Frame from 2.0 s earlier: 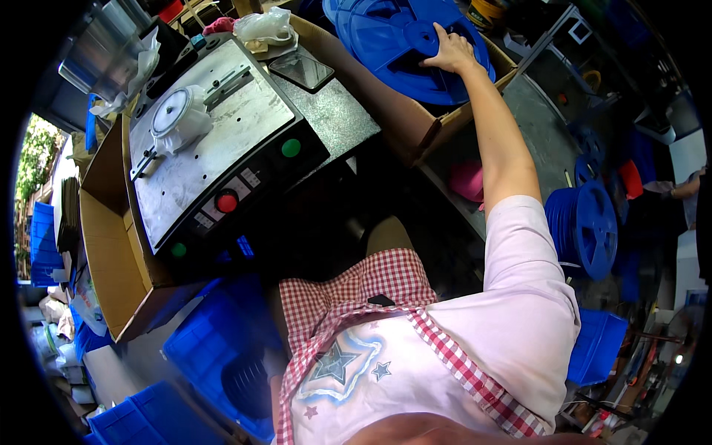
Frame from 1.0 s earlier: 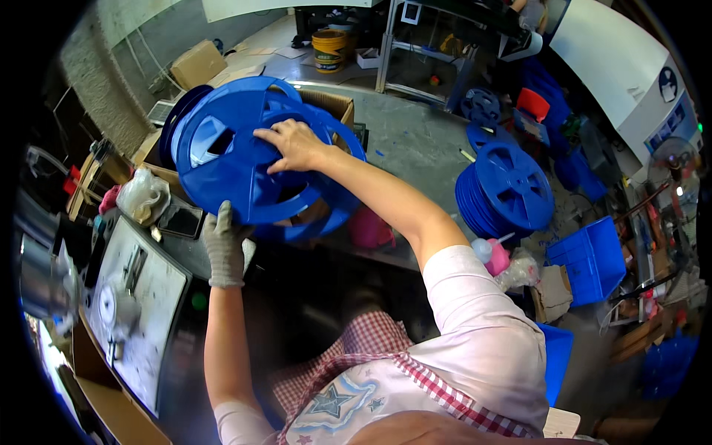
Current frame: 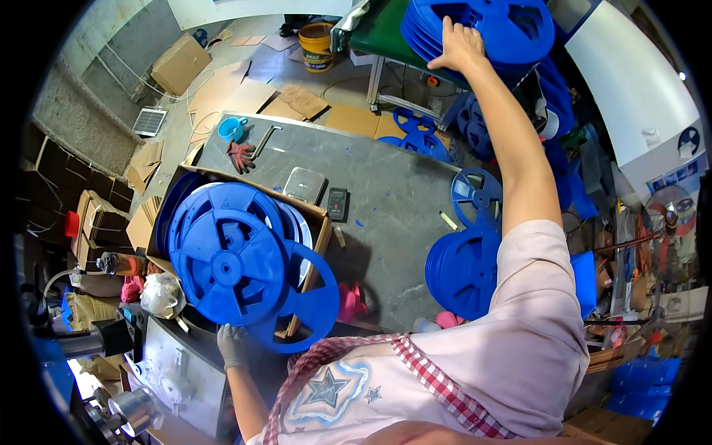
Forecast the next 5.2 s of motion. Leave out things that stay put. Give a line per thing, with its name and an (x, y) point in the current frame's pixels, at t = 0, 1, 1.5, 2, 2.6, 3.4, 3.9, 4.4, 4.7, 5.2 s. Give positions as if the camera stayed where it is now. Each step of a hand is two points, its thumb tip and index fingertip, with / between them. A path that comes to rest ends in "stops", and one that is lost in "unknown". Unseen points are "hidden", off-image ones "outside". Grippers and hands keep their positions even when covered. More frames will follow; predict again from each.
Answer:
stack of blue reel halves: (478, 22) (428, 183) (403, 167) (405, 200) (396, 212) stops
blue plastic reel half: (227, 267) (244, 262) (244, 264) (242, 262) (252, 254) (349, 324) (414, 336) (424, 330) (418, 330) (409, 345)
left hand: (226, 323)/(232, 323) (234, 316)/(231, 314) (232, 320)/(233, 320) (230, 316)/(231, 313) (235, 304)/(238, 298) (351, 352)/(354, 343) (390, 372)/(396, 364) (314, 302)/(300, 281) (319, 295)/(303, 278) (316, 322)/(299, 294)
right hand: (434, 63)/(449, 17) (441, 174)/(454, 115) (394, 206)/(389, 196) (386, 242)/(388, 226) (376, 242)/(382, 222) (364, 341)/(369, 317) (414, 345)/(394, 322) (426, 343)/(410, 331) (414, 346)/(402, 332) (408, 361)/(401, 343)

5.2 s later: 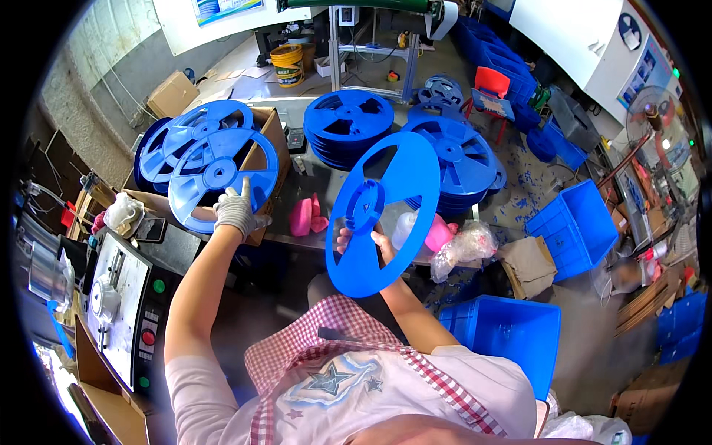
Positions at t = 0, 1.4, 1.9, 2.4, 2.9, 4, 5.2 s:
blue plastic reel half: (368, 206) (195, 294) (185, 320) (180, 315) (175, 317) (92, 299) (91, 311)
blue plastic reel half: (220, 174) (170, 330) (181, 341) (178, 337) (173, 339) (104, 305) (103, 318)
left hand: (260, 216)/(242, 175) (209, 346)/(174, 323) (195, 362)/(164, 338) (190, 358)/(161, 333) (186, 358)/(156, 335) (108, 348)/(102, 339) (138, 379)/(113, 372)
right hand: (372, 231)/(359, 210) (213, 318)/(195, 285) (197, 340)/(177, 312) (195, 337)/(177, 309) (191, 339)/(172, 310) (97, 294)/(88, 274) (186, 301)/(170, 283)

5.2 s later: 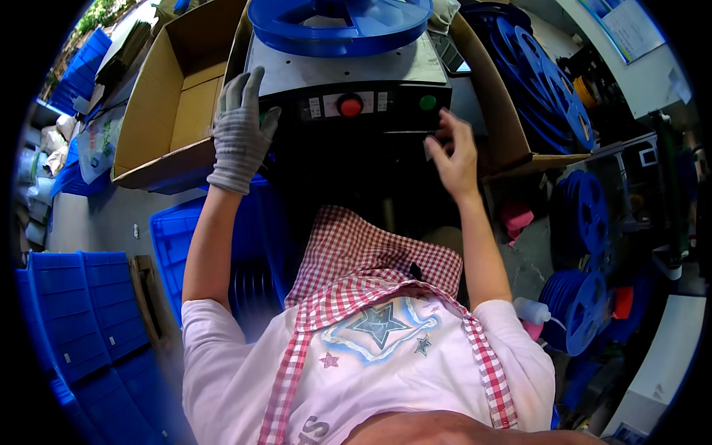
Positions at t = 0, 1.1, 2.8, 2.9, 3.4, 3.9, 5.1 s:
blue plastic reel half: (339, 6) (341, 2) (196, 245) stops
blue plastic reel half: (339, 27) (340, 22) (198, 253) stops
blue plastic reel half: hidden hidden (563, 114) (563, 114) (561, 101) (522, 147) (461, 226)
blue plastic reel half: hidden hidden hidden hidden hidden (506, 145) (483, 249)
left hand: (270, 106)/(258, 66) (298, 27)/(316, 11) (254, 232)/(258, 222) (265, 232)/(271, 222) (311, 240)/(318, 231) (464, 139)/(472, 144) (375, 164)/(380, 164)
right hand: (426, 143)/(439, 116) (405, 259)/(406, 249) (519, 144)/(521, 134) (529, 134)/(535, 123) (542, 97)/(546, 83) (493, 200)/(488, 179) (514, 254)/(487, 234)

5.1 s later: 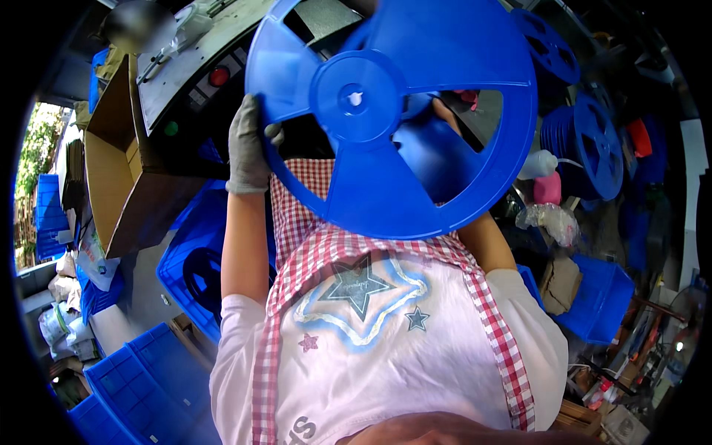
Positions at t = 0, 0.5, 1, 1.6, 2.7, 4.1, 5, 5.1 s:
blue plastic reel half: (356, 98) (330, 77) (274, 90) (275, 88) (250, 91) (184, 16) stops
blue plastic reel half: (409, 111) (406, 63) (337, 65) (331, 61) (261, 65) (174, 5) stops
left hand: (248, 101)/(259, 99) (355, 126)/(307, 79) (306, 113)/(295, 89) (304, 111)/(265, 77) (273, 118)/(250, 82) (175, 133)/(140, 124) (175, 151)/(162, 129) (173, 139)/(161, 115)
right hand: (448, 98)/(404, 94) (368, 74)/(357, 51) (319, 95)/(314, 65) (313, 95)/(309, 64) (270, 102)/(253, 48) (306, 23)/outside outside outside

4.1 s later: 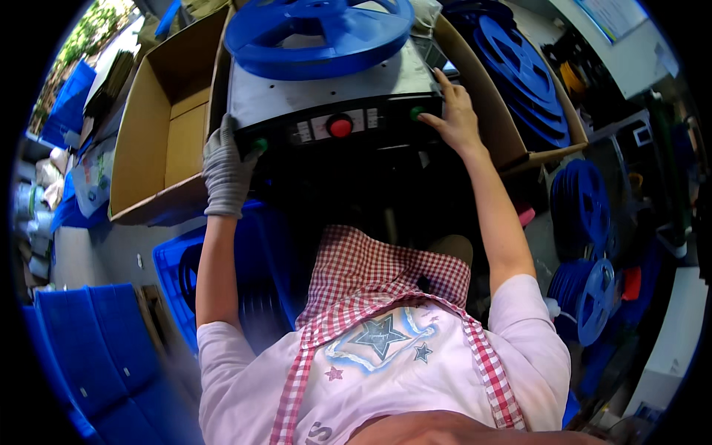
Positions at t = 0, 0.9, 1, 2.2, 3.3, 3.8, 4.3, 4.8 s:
blue plastic reel half: (319, 29) (319, 29) (319, 29) hidden (208, 270) stops
blue plastic reel half: (319, 11) (319, 11) (319, 11) hidden (206, 262) stops
blue plastic reel half: (515, 58) (521, 58) (518, 56) (554, 159) (471, 186) (570, 258) (531, 254) (508, 251)
blue plastic reel half: hidden hidden hidden (552, 168) (470, 184) (443, 212) (468, 230) (500, 227)
left hand: (255, 147)/(225, 116) (261, 178)/(259, 148) (269, 168)/(269, 137) unknown
right hand: (418, 116)/(437, 68) (478, 71)/(490, 52) (480, 69)/(488, 59) (620, 252)/(616, 236) (581, 250)/(566, 222) (512, 269)/(526, 248) (436, 288)/(446, 276) (497, 251)/(473, 224)

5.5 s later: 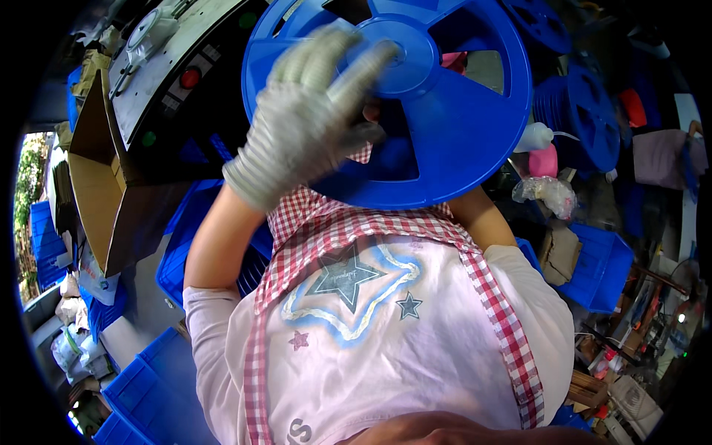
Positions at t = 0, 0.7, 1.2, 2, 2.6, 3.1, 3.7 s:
blue plastic reel half: (395, 56) (287, 69) (325, 73) (306, 68) (250, 66) (150, 45) (135, 47)
blue plastic reel half: (395, 83) (358, 52) (380, 52) (360, 47) (271, 36) (140, 33) (126, 41)
left hand: (376, 138)/(400, 67) (329, 90)/(309, 60) (326, 97)/(291, 63) (322, 112)/(283, 72) (285, 82)/(274, 52) (131, 75)/(131, 64) (125, 122)/(114, 116)
right hand: (436, 76)/(370, 85) (350, 85)/(347, 44) (354, 80)/(343, 40) (339, 83)/(332, 43) (290, 75)/(285, 18) (142, 29)/(143, 10) (149, 15)/outside

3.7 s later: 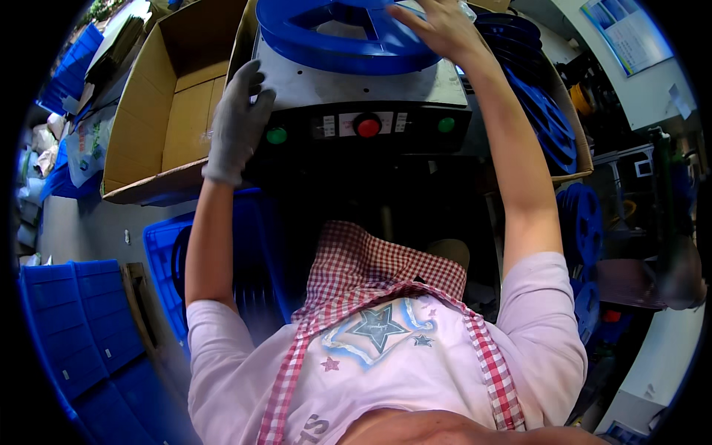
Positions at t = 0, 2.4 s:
blue plastic reel half: (547, 120) (581, 214)
left hand: (274, 88)/(264, 63) (121, 275)/(123, 276)
right hand: (397, 19)/outside (616, 313)/(611, 297)

